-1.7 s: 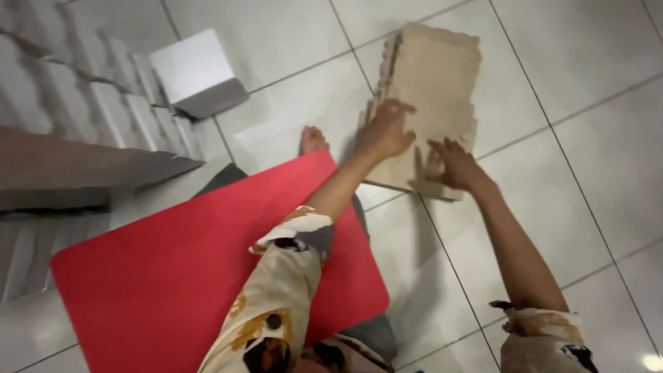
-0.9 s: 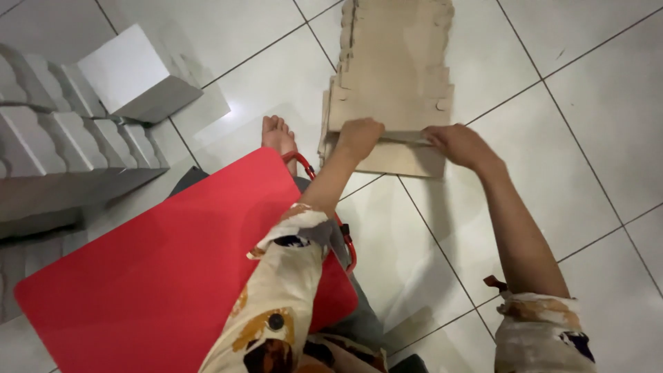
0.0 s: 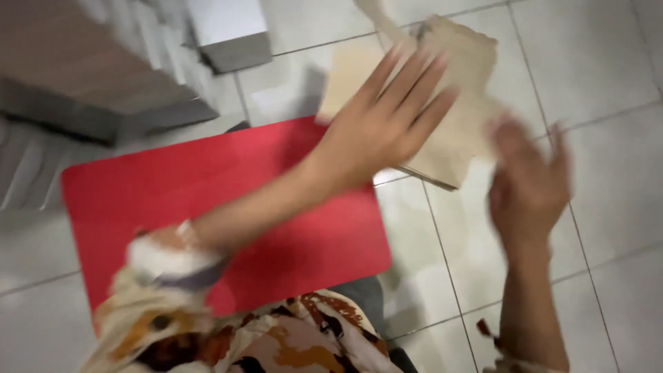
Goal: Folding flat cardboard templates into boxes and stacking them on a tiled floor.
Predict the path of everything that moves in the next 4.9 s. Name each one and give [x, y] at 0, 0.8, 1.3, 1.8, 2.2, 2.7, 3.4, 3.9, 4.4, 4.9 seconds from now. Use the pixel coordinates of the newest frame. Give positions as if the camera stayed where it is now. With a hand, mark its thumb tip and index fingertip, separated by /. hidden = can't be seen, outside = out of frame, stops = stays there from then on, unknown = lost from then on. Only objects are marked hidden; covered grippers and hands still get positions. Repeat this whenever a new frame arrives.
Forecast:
white and brown cardboard box template: [425, 88] [240, 201] [245, 207] [245, 245] [244, 233] [239, 237] [241, 238] [245, 239] [188, 246] [156, 277]
left hand: [427, 106]/[450, 90] [262, 272]/[248, 244] [225, 330]/[189, 263] [196, 300]/[191, 300] [255, 249]/[247, 219] [244, 254]/[235, 222] [220, 244]/[207, 209] [207, 219]/[192, 198] [134, 236]/[144, 223] [147, 309]/[167, 279]
right hand: [515, 158]/[497, 128] [269, 271]/[277, 248] [329, 284]/[310, 231] [339, 255]/[341, 250] [260, 248]/[243, 221] [264, 241]/[250, 213] [241, 216]/[232, 198] [272, 209]/[265, 184] [273, 224]/[267, 198] [240, 235]/[235, 247]

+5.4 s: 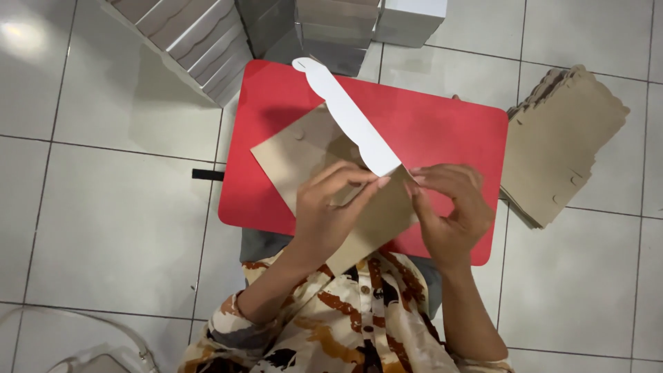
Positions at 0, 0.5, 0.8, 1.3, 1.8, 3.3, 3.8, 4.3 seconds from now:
white and brown cardboard box template: [337, 161] [333, 158] [334, 156] [335, 157] [336, 157] [323, 152] [326, 146] [313, 149]
left hand: [383, 182]/[379, 175] [385, 186]/[384, 181] [384, 187]/[387, 180] [386, 189]/[391, 180] [382, 202]/[402, 179] [365, 198]/[355, 186] [361, 184]/[360, 185] [363, 183]/[360, 181]
right hand: [411, 177]/[415, 180] [400, 191]/[404, 194] [397, 192]/[401, 196] [398, 192]/[400, 197] [393, 185]/[405, 189] [358, 200]/[376, 186] [365, 199]/[378, 181] [393, 192]/[406, 183]

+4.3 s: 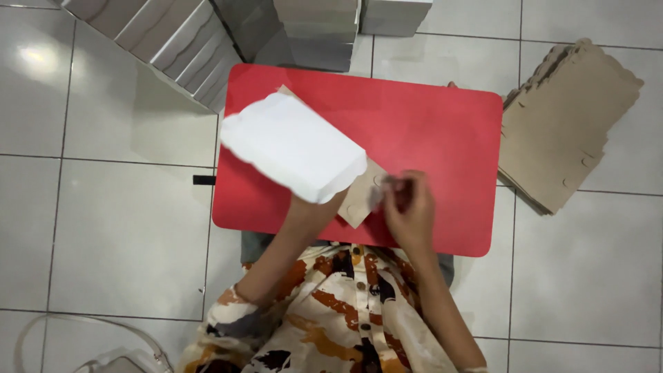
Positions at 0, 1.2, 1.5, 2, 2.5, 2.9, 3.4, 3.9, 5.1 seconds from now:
white and brown cardboard box template: [302, 150] [294, 174] [299, 153] [314, 158] [321, 176] [313, 184] [305, 177] [304, 175] [331, 174]
left hand: [355, 181]/[352, 179] [322, 190]/[317, 183] [319, 193]/[316, 185] [314, 199]/[314, 190] [356, 207]/[358, 196] [354, 209]/[363, 200] [353, 194]/[367, 192] [354, 182]/[359, 189] [364, 217]/[355, 173]
right hand: [384, 188]/[396, 178] [369, 196]/[375, 209] [370, 198]/[378, 194] [364, 189]/[365, 166] [368, 184]/[394, 160] [344, 206]/[370, 185] [370, 192]/[374, 184] [371, 186]/[371, 187] [350, 241]/[403, 179]

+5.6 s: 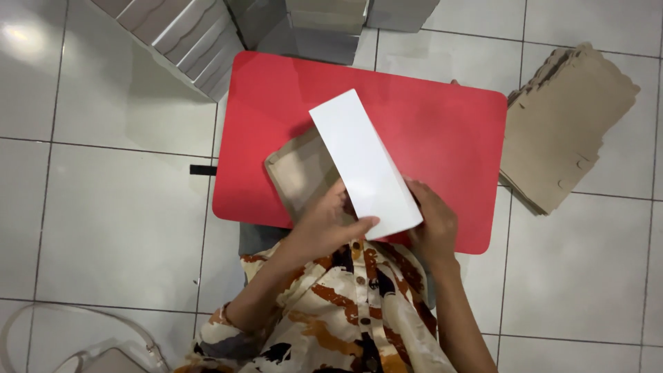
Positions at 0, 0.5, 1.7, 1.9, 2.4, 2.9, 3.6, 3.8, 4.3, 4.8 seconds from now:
white and brown cardboard box template: [347, 171] [338, 156] [334, 156] [345, 156] [332, 157] [328, 158] [327, 156] [327, 157] [319, 155] [329, 154]
left hand: [371, 226]/[364, 180] [361, 189]/[349, 179] [355, 196]/[358, 190] [369, 189]/[372, 181] [365, 190]/[378, 178] [365, 190]/[362, 170] [365, 187]/[363, 171] [361, 187]/[363, 168] [359, 188]/[361, 167] [356, 212]/[357, 195]
right hand: [402, 201]/[408, 181] [413, 193]/[408, 174] [391, 215]/[395, 218] [389, 197]/[394, 205] [389, 185]/[390, 195] [387, 182]/[387, 190] [386, 178]/[385, 186] [383, 176]/[381, 182] [370, 181]/[371, 182] [359, 195]/[395, 176]

